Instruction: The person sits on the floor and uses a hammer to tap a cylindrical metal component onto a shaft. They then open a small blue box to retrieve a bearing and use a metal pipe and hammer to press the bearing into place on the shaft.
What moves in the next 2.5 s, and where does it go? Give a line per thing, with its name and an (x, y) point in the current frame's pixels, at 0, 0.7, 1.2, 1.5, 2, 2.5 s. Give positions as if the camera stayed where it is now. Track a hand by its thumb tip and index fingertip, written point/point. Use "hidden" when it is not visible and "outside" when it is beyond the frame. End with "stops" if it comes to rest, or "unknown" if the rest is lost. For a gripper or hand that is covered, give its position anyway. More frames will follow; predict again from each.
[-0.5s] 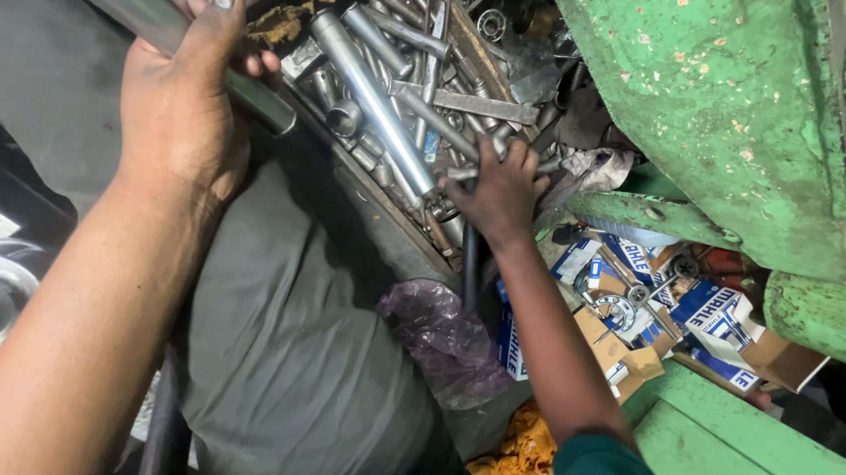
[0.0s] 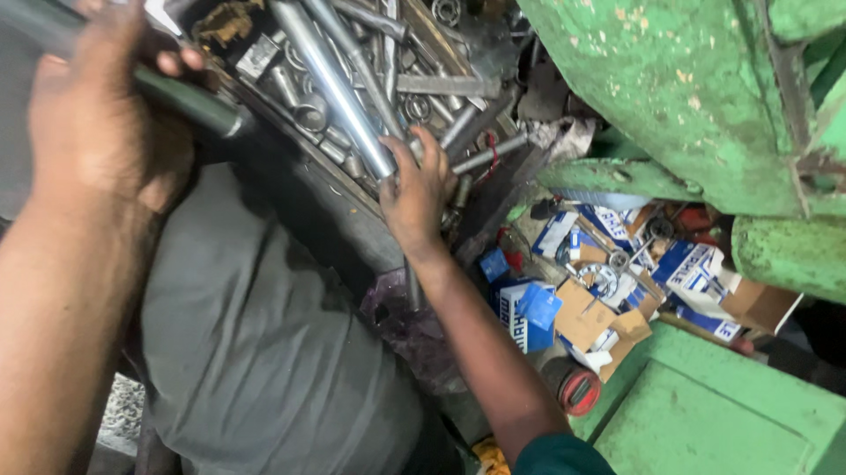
dark grey metal pipe: (139, 77) (113, 106) (122, 113) (113, 112) (338, 67) (329, 79)
thin black rod: (414, 281) (371, 236) (347, 211) hidden hidden hidden
steel-handled hammer: (360, 69) (357, 95) (370, 140) (370, 140) (370, 140) hidden
left hand: (125, 8)/(127, 28) (61, 53)/(81, 80) (77, 49)/(91, 74) (95, 35)/(110, 64) (367, 108)/(363, 89) (339, 174)/(355, 169)
right hand: (385, 183)/(384, 142) (309, 166)/(320, 128) (353, 261)/(382, 213) (294, 201)/(286, 154) (434, 114)/(438, 88) (465, 162)/(460, 160)

